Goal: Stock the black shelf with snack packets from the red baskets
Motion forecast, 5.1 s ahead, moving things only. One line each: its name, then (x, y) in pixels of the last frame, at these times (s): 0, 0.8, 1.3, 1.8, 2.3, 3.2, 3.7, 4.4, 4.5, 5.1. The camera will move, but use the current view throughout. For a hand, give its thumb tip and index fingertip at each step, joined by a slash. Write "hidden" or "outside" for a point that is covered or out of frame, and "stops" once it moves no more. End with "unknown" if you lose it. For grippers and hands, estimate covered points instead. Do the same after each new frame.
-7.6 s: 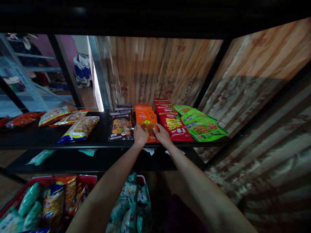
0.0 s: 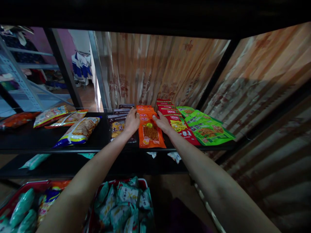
left hand: (137, 114)/(138, 110) (107, 122)/(106, 120) (110, 121)/(108, 118) (108, 120)/(108, 117) (109, 120)/(109, 115) (153, 145)/(146, 135) (152, 143)/(145, 132) (153, 140)/(144, 130) stops

